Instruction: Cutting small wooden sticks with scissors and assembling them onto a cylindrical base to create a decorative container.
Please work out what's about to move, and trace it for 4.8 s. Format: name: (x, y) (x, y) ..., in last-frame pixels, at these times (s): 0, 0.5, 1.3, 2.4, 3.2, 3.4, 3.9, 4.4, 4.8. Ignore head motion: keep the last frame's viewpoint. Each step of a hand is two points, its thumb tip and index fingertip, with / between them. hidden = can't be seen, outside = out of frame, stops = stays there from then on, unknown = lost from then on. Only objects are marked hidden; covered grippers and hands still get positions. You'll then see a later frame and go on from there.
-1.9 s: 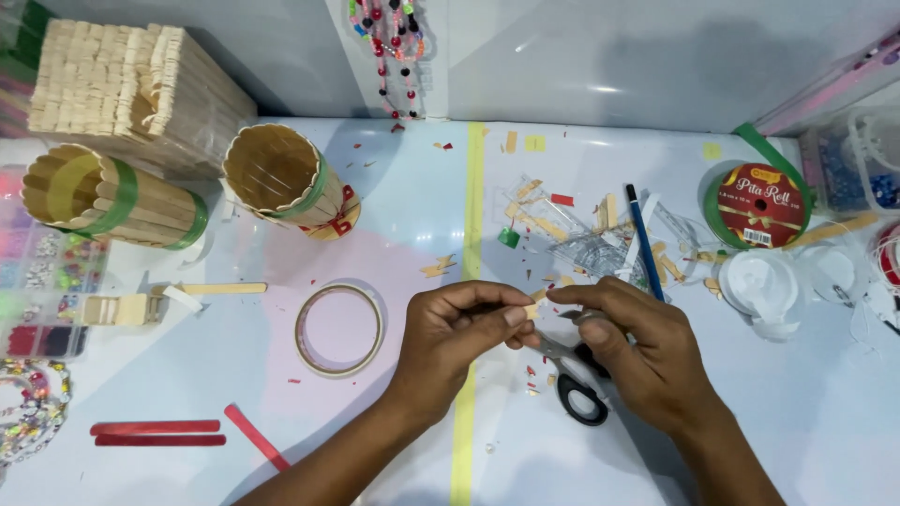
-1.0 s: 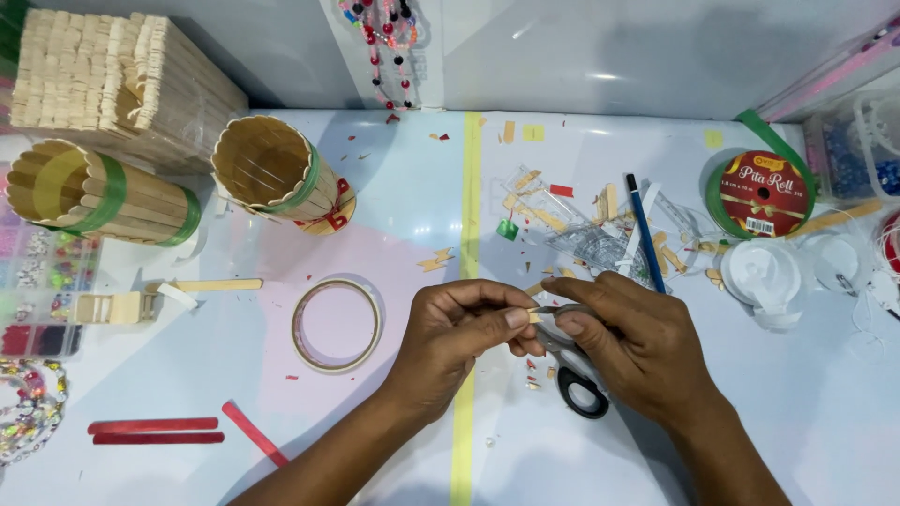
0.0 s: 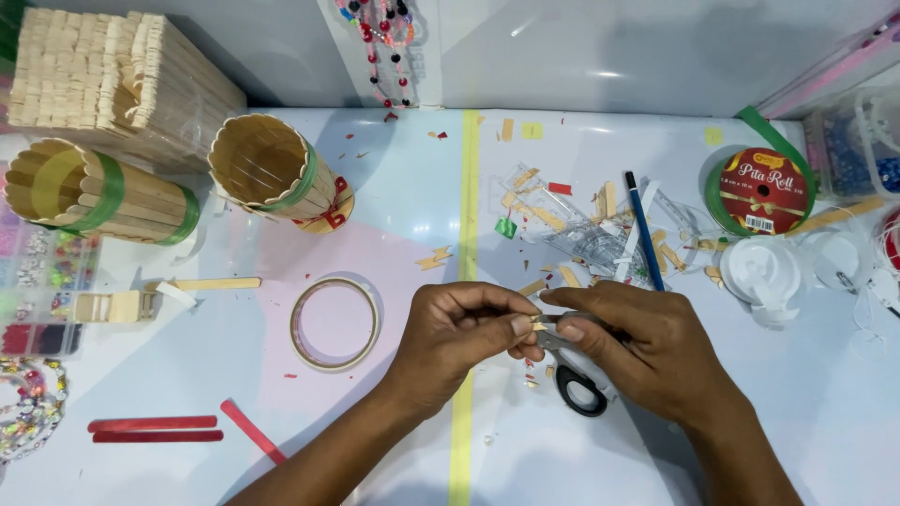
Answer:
right hand: (565, 328)/(551, 296) (594, 314)/(558, 295) (565, 327)/(549, 303) (575, 331)/(552, 314) (567, 333)/(551, 317) stops

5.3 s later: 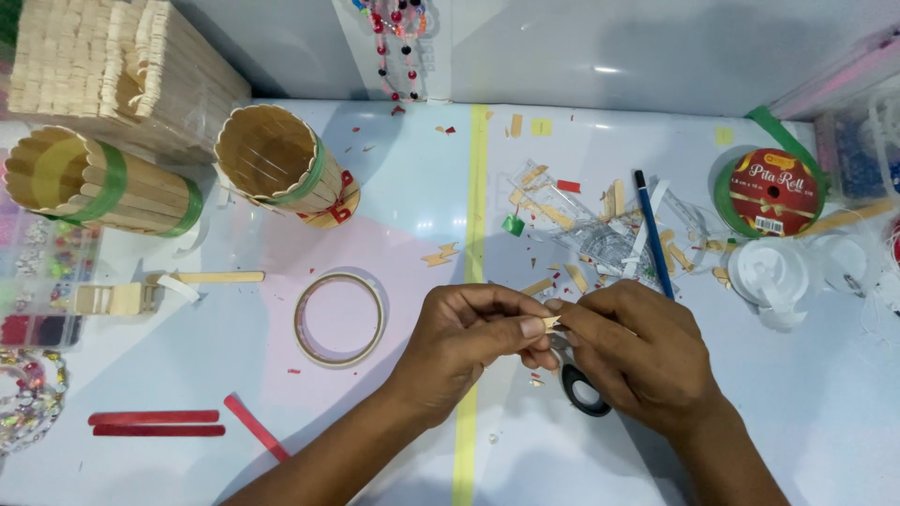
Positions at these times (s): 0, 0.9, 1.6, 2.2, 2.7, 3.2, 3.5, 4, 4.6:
small notched wooden stick piece: (550, 323) (544, 305) (546, 312) (542, 298) (543, 301) (543, 300) (544, 306) (554, 321) (558, 324)
small metal cutting tool: (562, 329) (568, 300) (579, 326) (575, 292) (563, 296) (560, 298) (592, 272) (617, 314) (619, 329)
left hand: (540, 328)/(551, 315) (538, 312)/(539, 303) (540, 317)/(541, 307) (531, 306)/(539, 289) (535, 308)/(541, 295) (535, 310)/(541, 294) (536, 311)/(542, 301) (546, 320)/(559, 306) (554, 323)/(551, 320)
right hand: (583, 328)/(560, 311) (588, 302)/(570, 298) (592, 320)/(574, 315) (593, 300)/(580, 291) (582, 295)/(569, 287) (574, 305)/(563, 296) (599, 277)/(597, 270) (569, 314)/(559, 321) (570, 325)/(562, 328)

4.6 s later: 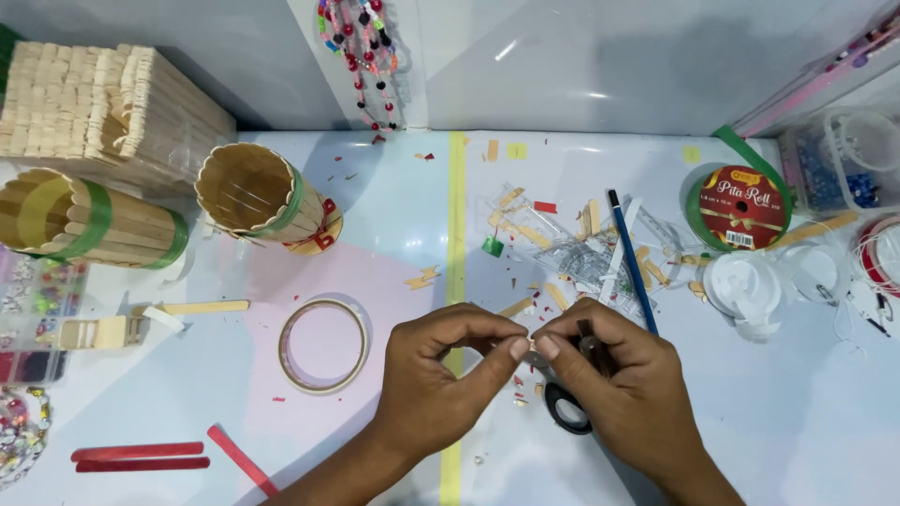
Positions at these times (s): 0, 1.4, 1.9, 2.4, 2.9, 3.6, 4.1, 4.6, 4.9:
small notched wooden stick piece: (532, 343) hidden (405, 271) hidden hidden hidden hidden hidden hidden
small metal cutting tool: (592, 346) (630, 331) (531, 278) (463, 228) (465, 229) (482, 237) (473, 247) (474, 250) (488, 255)
small notched wooden stick piece: (427, 274) (427, 274) (427, 274) (427, 274) (435, 266) (431, 259) (423, 254) (424, 266) (431, 269)
left hand: (526, 342)/(524, 339) (525, 345)/(529, 340) (391, 276)/(399, 256) (383, 283)/(398, 268) (413, 282)/(416, 235) (413, 271)/(415, 231) (413, 270)/(420, 244) (410, 268)/(422, 249) (409, 278)/(414, 252)
right hand: (545, 343)/(538, 347) (572, 324)/(573, 320) (509, 299)/(500, 290) (455, 247)/(448, 247) (437, 259)/(437, 247) (442, 251)/(440, 239) (433, 269)/(427, 250) (430, 272)/(426, 258) (452, 264)/(440, 256)

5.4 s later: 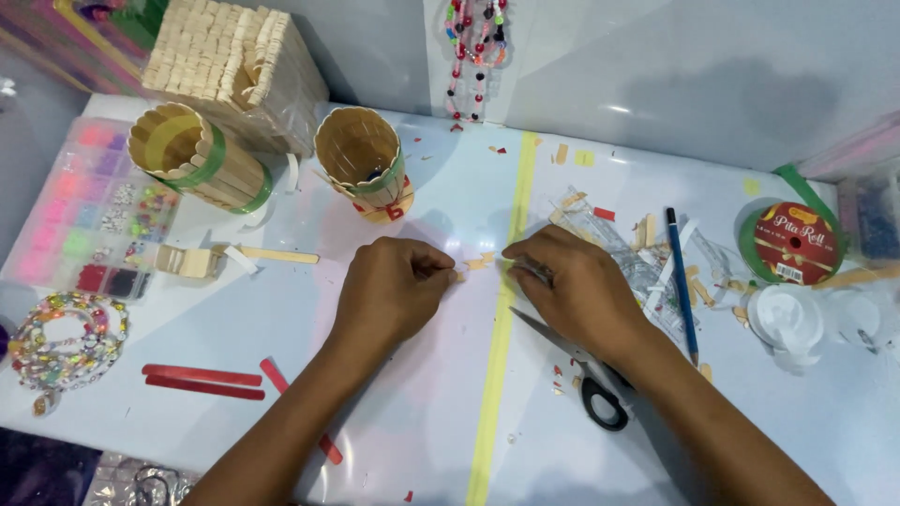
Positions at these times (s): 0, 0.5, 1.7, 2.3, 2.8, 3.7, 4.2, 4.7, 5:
small metal cutting tool: (532, 267) (506, 261) (496, 264) (496, 264) (501, 261) (507, 256) (507, 255) stops
right hand: (522, 270)/(509, 254) (498, 263)/(484, 253) (493, 267)/(479, 258) (491, 267)/(480, 261) (494, 263)/(484, 255) (499, 255)/(491, 248) (498, 255)/(489, 248) (502, 254)/(491, 246) (505, 254)/(494, 245)

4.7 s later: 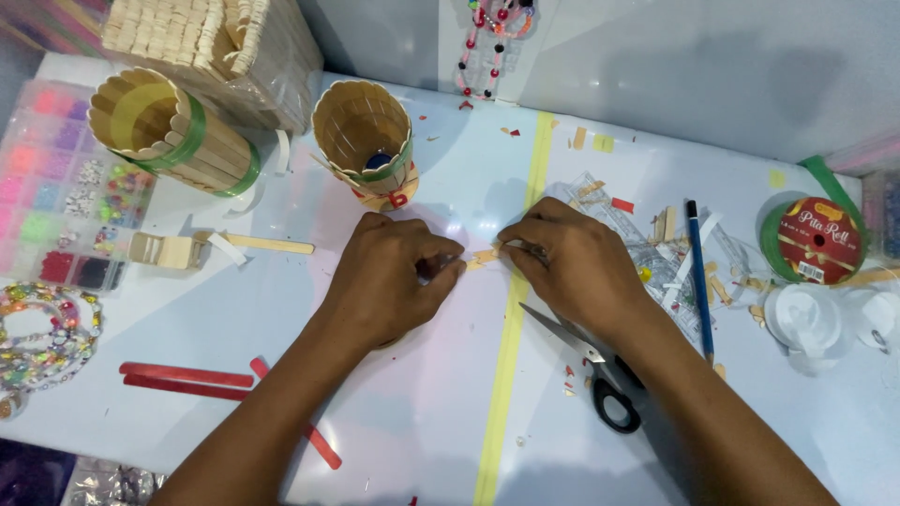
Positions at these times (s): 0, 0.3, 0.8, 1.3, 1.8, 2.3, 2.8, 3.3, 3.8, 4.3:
small metal cutting tool: (526, 247) (529, 246) (523, 249) (513, 257) (510, 258) (522, 247) stops
right hand: (517, 248)/(505, 239) (521, 248)/(508, 237) (519, 251)/(505, 240) (500, 263)/(484, 252) (499, 261)/(489, 255) (513, 249)/(498, 242) stops

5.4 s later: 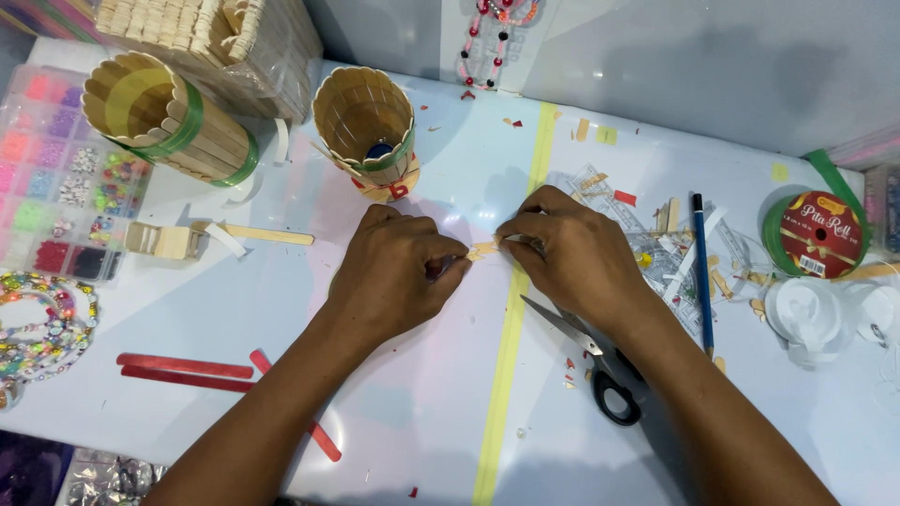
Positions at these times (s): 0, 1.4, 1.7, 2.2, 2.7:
small metal cutting tool: (525, 242) (553, 234) (611, 251) (721, 330) (715, 336)
left hand: (455, 264)/(462, 257) (452, 254)/(462, 249) (450, 236)/(458, 228) (452, 260)/(441, 266) (463, 270)/(462, 268)
right hand: (518, 244)/(506, 234) (536, 235)/(524, 224) (584, 249)/(573, 232) (679, 327)/(673, 299) (675, 329)/(672, 304)

